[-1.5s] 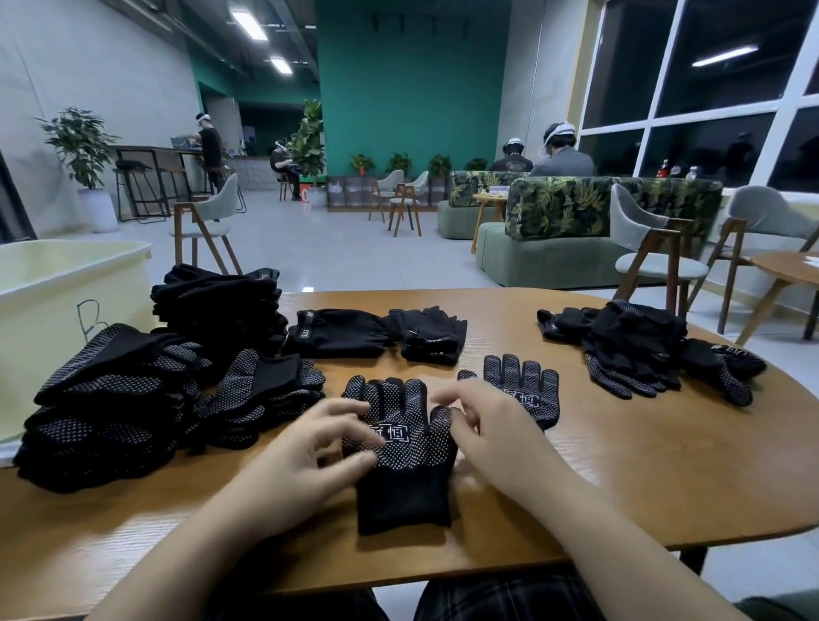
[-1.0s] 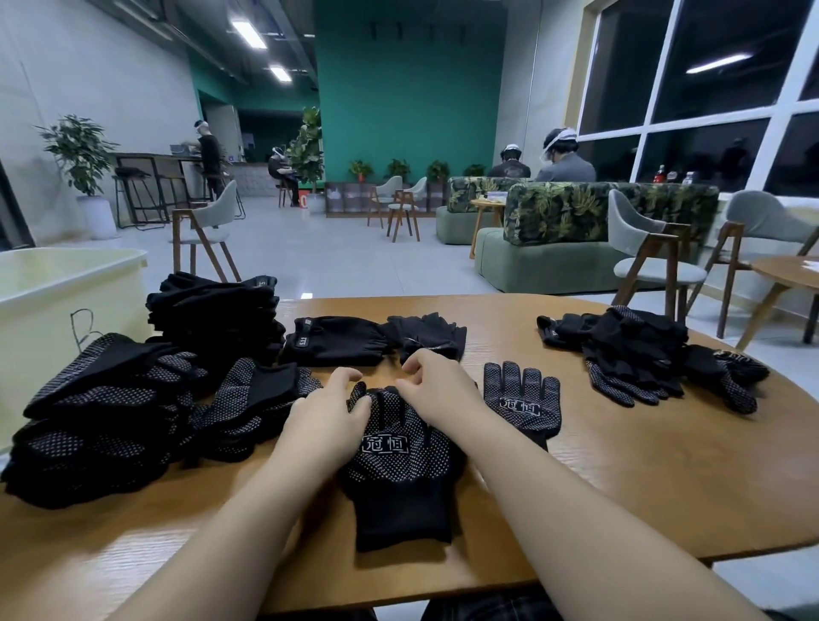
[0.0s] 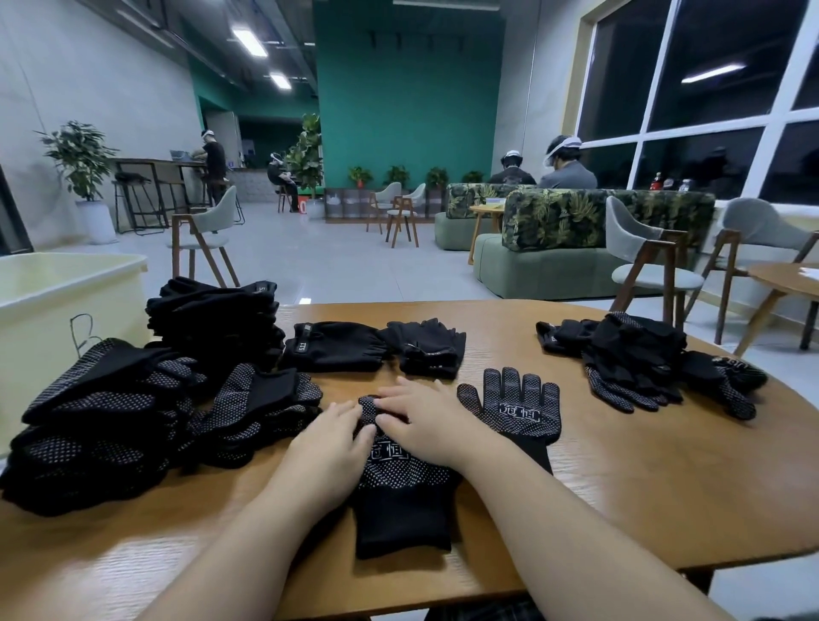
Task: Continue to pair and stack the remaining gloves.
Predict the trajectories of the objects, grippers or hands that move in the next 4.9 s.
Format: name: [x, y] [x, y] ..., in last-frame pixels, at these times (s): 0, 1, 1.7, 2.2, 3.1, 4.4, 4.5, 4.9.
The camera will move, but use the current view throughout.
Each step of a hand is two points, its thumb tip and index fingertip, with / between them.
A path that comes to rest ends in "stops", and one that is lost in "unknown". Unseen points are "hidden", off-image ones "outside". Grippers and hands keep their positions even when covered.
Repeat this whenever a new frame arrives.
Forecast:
pair of black dotted gloves: [402, 476] [396, 467] [398, 473] [396, 471] [400, 426] [382, 426] [378, 428] [349, 425]
left hand: [371, 417]/[360, 391] [405, 576]/[415, 517] [396, 562]/[390, 525] [394, 544]/[388, 527] [370, 436]/[359, 395] [363, 421]/[357, 398] [360, 410]/[352, 378] [326, 405]/[340, 356]
right hand: [378, 412]/[370, 397] [444, 442]/[444, 419] [432, 453]/[437, 410] [459, 499]/[402, 473] [421, 419]/[418, 429] [395, 424]/[388, 412] [385, 429]/[379, 416] [374, 421]/[367, 400]

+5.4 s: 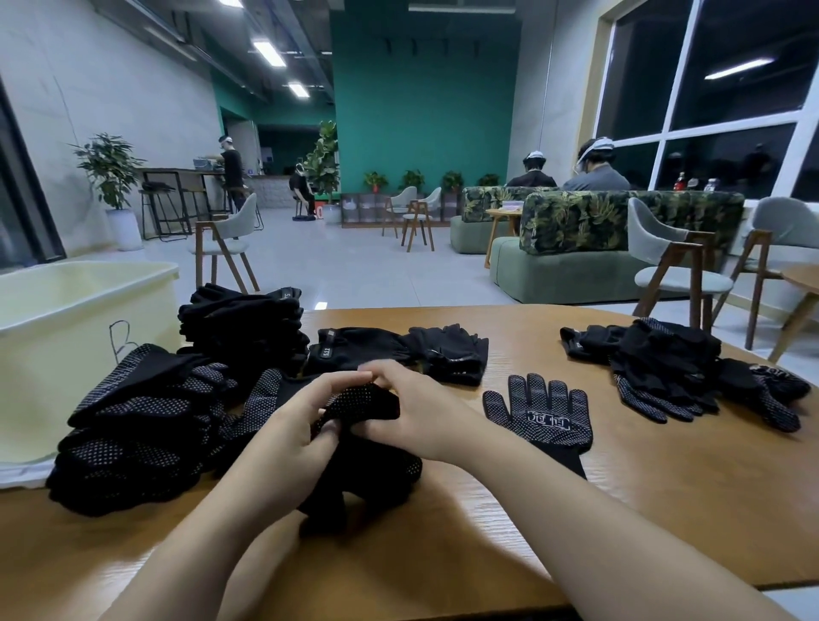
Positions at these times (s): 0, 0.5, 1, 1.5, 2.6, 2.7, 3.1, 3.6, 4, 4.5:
pair of black dotted gloves: [362, 451] [349, 436] [319, 399] [292, 380] [282, 395] stops
left hand: [334, 419]/[376, 380] [298, 450]/[342, 424] [275, 421]/[300, 387] [252, 400]/[262, 353] [381, 429]/[388, 370] [405, 433]/[408, 376] [454, 452]/[461, 396] [459, 457]/[467, 395] stops
right hand: [352, 420]/[353, 370] [353, 403]/[349, 382] [348, 382]/[337, 365] [312, 360]/[305, 349] [417, 391]/[397, 388] [451, 396]/[433, 397] [578, 397]/[577, 363] [617, 376]/[635, 375] [635, 372]/[642, 367] [644, 376]/[628, 370]

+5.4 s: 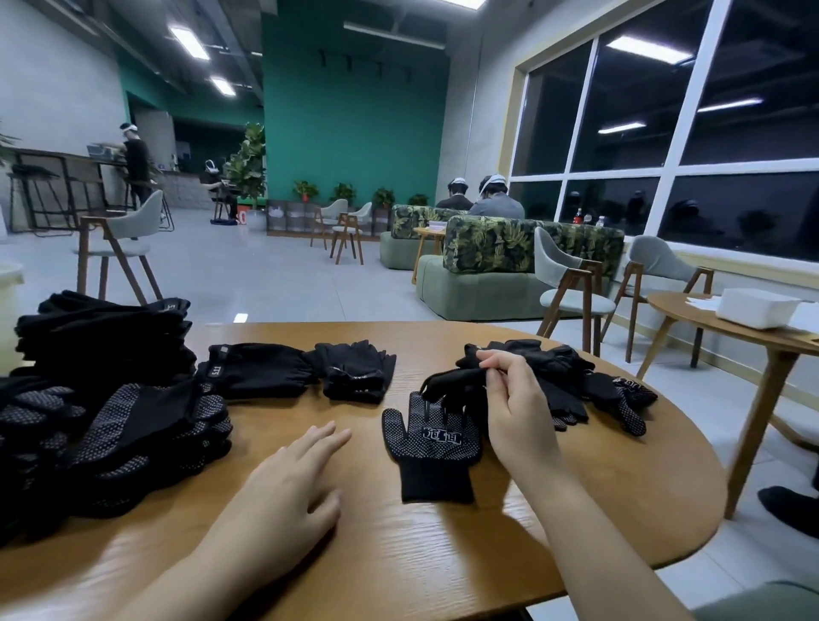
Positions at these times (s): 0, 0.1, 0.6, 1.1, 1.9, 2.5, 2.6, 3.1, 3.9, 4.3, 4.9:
black dotted glove with white logo: [435, 444] [435, 444] [435, 444] [435, 444] [435, 444] [435, 444] [435, 444] [435, 444] [435, 444] [435, 444] [424, 432]
black dotted glove with white logo: [458, 384] [447, 396] [445, 436] [444, 441] [310, 450] [290, 469] [290, 467] [287, 425] [274, 503] [312, 513] [312, 513]
black 5.11 fingerless glove: [479, 410] [472, 419] hidden hidden [473, 451] stops
left hand: [347, 480]/[356, 414] [371, 462]/[374, 400] [432, 415]/[440, 410] [416, 413]/[427, 406] [299, 403]/[318, 402] [260, 421]/[280, 414] [242, 439]/[277, 412] [286, 431]/[297, 413] [268, 536]/[295, 522] [337, 513]/[355, 462] [337, 530]/[356, 455]
right hand: [490, 371]/[477, 365] [483, 381]/[470, 378] [444, 447]/[437, 388] [485, 427]/[458, 359] [353, 426]/[340, 380] [325, 418]/[314, 418] [328, 410]/[318, 407] [339, 405]/[324, 392] [378, 473]/[360, 454] [446, 451]/[446, 424] [439, 442]/[432, 448]

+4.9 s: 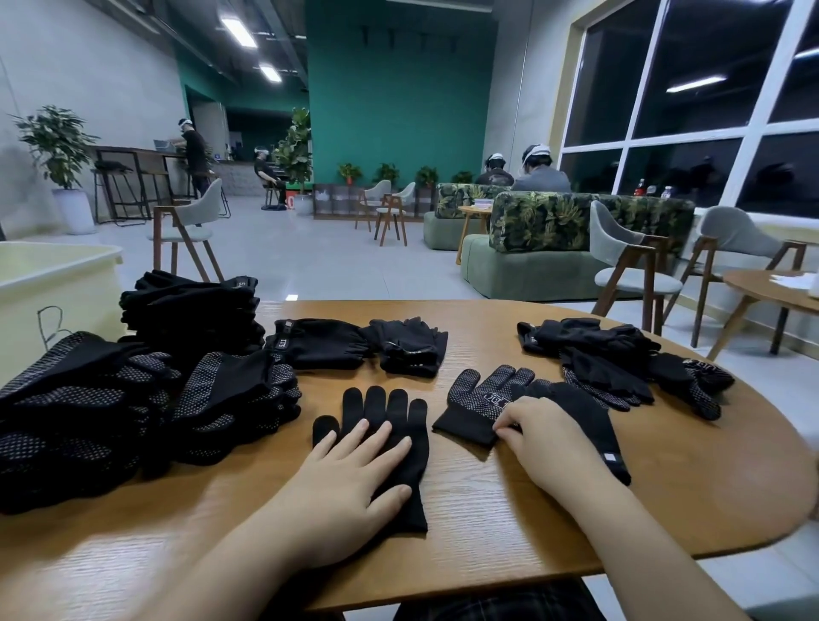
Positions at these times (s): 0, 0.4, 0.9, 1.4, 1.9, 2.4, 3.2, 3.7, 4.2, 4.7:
black dotted glove with white logo: [484, 405] [495, 405] [524, 404] [517, 394] [500, 394] [464, 366] [367, 465] [365, 468] [376, 470] [373, 463]
left hand: [407, 489]/[417, 424] [419, 447]/[428, 413] [468, 415]/[471, 411] [451, 374]/[460, 372] [460, 392]/[474, 371] [415, 380]/[437, 366] [339, 500]/[367, 470] [363, 553]/[364, 525] [368, 552]/[368, 521] [356, 464]/[344, 465]
right hand: [497, 416]/[490, 422] [509, 417]/[498, 400] [521, 428]/[501, 399] [539, 419]/[520, 393] [487, 398]/[474, 384] [470, 390]/[465, 353] [404, 494]/[389, 481] [405, 500]/[388, 477] [435, 477]/[402, 498] [430, 427]/[390, 402]

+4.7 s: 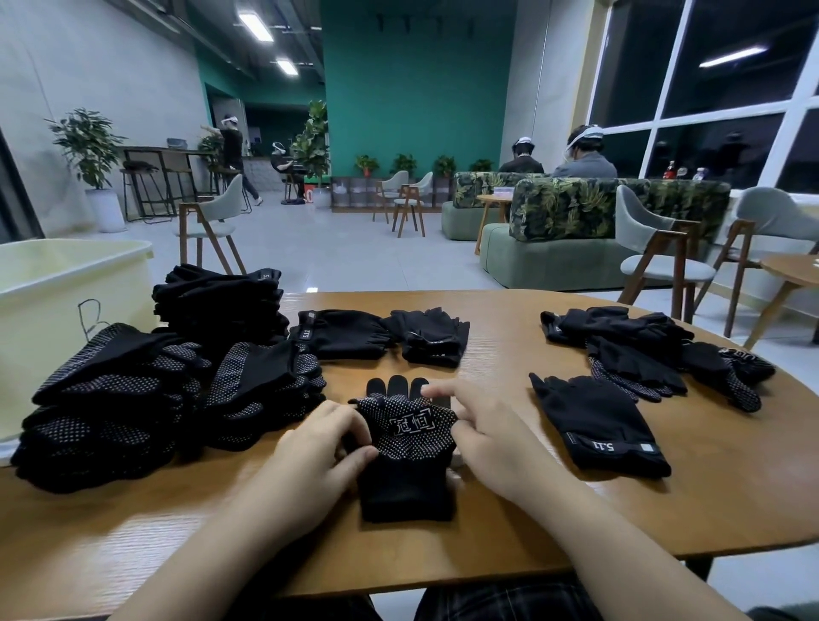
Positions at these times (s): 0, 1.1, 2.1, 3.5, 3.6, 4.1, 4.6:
left hand: [382, 452]/[370, 453] [347, 408]/[374, 396] [371, 403]/[382, 380] [376, 397]/[387, 383] [375, 394]/[384, 378] [350, 410]/[353, 386] [351, 412]/[355, 415]
right hand: [455, 416]/[415, 391] [435, 387]/[424, 375] [385, 391]/[384, 395] [421, 383]/[420, 391] [427, 374]/[425, 385] [439, 398]/[438, 395] [443, 403]/[434, 395]

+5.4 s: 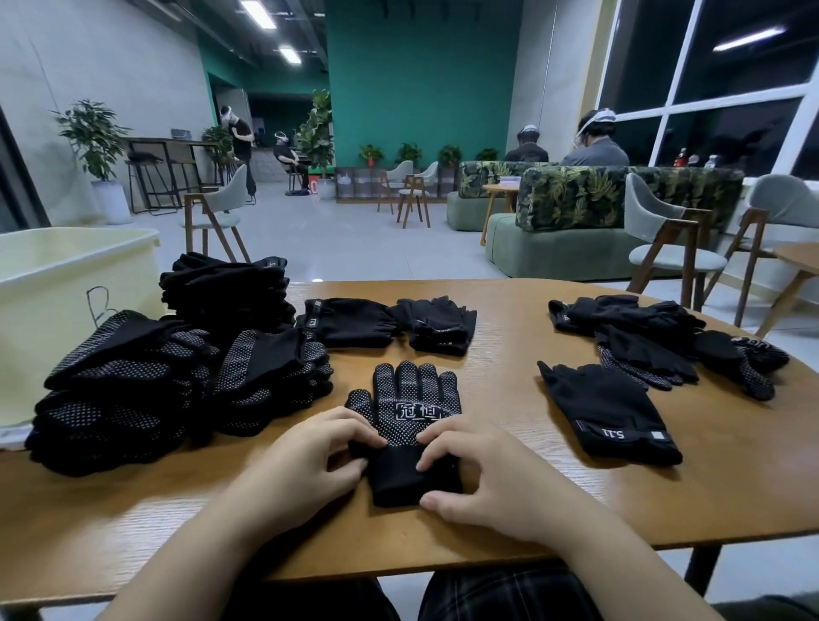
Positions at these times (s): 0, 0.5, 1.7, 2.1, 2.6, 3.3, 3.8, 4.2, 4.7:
black dotted glove with white logo: [412, 430] [413, 430] [401, 395] [400, 401] [390, 398] [314, 420] [305, 416] [299, 393] [275, 331]
black dotted glove with white logo: hidden [409, 491] [401, 412] [400, 411] [390, 407] [314, 451] [303, 448] [300, 421] [281, 350]
left hand: [375, 464]/[391, 451] [374, 494]/[398, 458] [367, 407]/[364, 380] [368, 397]/[372, 367] [379, 401]/[376, 370] [290, 381]/[332, 363] [273, 420]/[297, 406] [258, 398]/[283, 370] [251, 334]/[244, 309]
right hand: [415, 501]/[410, 473] [434, 476]/[426, 475] [426, 390]/[419, 403] [424, 379]/[436, 363] [404, 393]/[394, 381] [309, 400]/[313, 317] [303, 377]/[307, 365] [308, 366]/[304, 355] [267, 307]/[268, 303]

